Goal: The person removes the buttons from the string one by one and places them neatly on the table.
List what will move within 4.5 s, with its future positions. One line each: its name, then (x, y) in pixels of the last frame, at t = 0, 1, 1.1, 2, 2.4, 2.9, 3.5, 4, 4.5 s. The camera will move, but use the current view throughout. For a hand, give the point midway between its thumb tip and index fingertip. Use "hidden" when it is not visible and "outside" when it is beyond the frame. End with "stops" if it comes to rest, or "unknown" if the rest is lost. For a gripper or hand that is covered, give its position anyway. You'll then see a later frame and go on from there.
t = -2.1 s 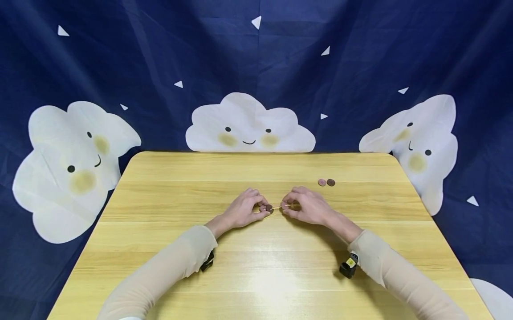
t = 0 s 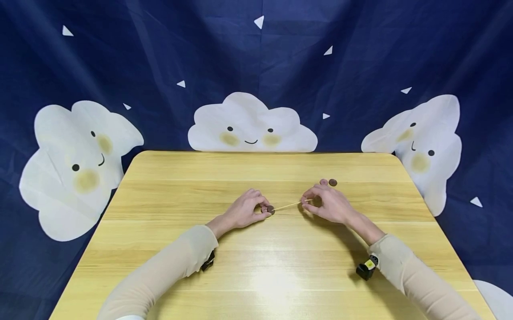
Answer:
pink round button: (305, 203) (305, 203) (304, 203) (302, 203) (305, 202) (318, 196) (336, 191) (341, 186) (341, 184)
left hand: (268, 213) (276, 208) (278, 207) (291, 206) (288, 207) (285, 208) stops
right hand: (302, 204) (302, 205) (301, 205) (300, 205) (303, 203) (317, 199) (336, 193) (341, 189) (341, 186)

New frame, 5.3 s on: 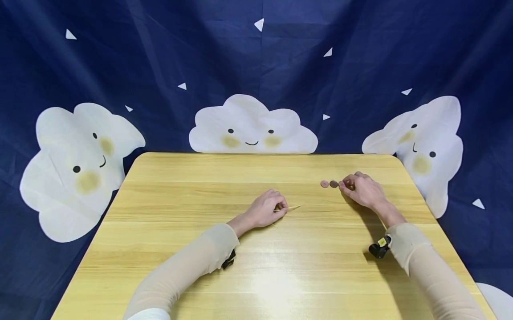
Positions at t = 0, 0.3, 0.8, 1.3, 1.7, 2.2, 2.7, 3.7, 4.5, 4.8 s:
left hand: (286, 211) (285, 211) (286, 212) (286, 212) (285, 212) (285, 212) (285, 211) (271, 211) (268, 214) (267, 215)
right hand: (342, 185) (342, 185) (342, 184) (329, 183) (312, 191) (298, 204) (292, 211) (298, 212) (297, 212) (287, 210)

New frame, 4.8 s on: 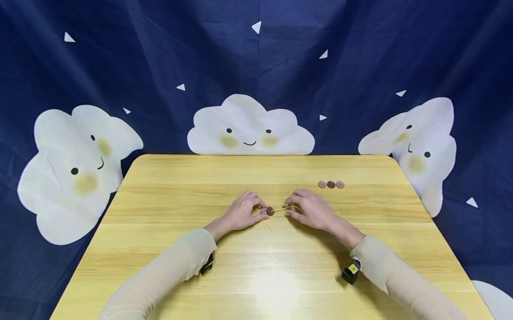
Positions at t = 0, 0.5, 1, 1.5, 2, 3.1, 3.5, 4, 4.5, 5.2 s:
dark brown round button: (270, 212) (270, 212) (270, 211) (270, 210) (274, 210) (283, 208) (283, 209) (285, 209) (292, 207) (300, 206)
left hand: (265, 215) (266, 215) (266, 215) (266, 216) (266, 216) (273, 214) (277, 214) (275, 214) stops
right hand: (284, 210) (275, 212) (271, 213) (269, 214) (272, 213) (281, 212) (282, 213) (284, 213) (292, 211) (298, 211)

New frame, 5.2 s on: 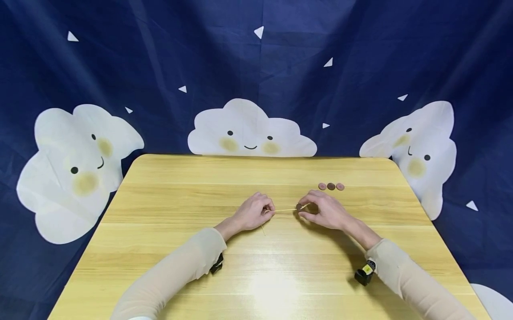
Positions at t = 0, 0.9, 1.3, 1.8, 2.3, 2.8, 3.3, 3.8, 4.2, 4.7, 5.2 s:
dark brown round button: (300, 207) (307, 206) (312, 205) (327, 202) (337, 198) (344, 195) (349, 190) stops
right hand: (298, 212) (306, 210) (312, 208) (326, 205) (337, 201) (344, 197) (349, 192) stops

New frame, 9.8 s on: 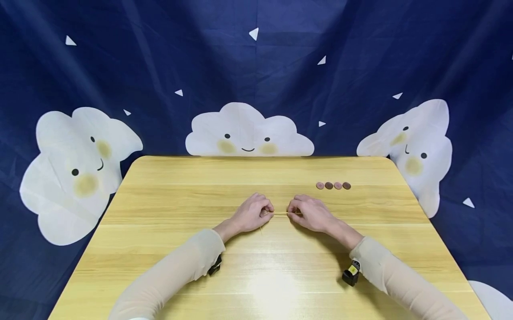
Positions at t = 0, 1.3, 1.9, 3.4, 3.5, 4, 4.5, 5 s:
thin yellow string: (281, 213) (278, 214) (280, 215) (282, 216) (281, 216) (277, 216) (271, 217) (272, 216)
right hand: (288, 216) (281, 217) (286, 217) (280, 219) (278, 219) (270, 219) (273, 220) (278, 216)

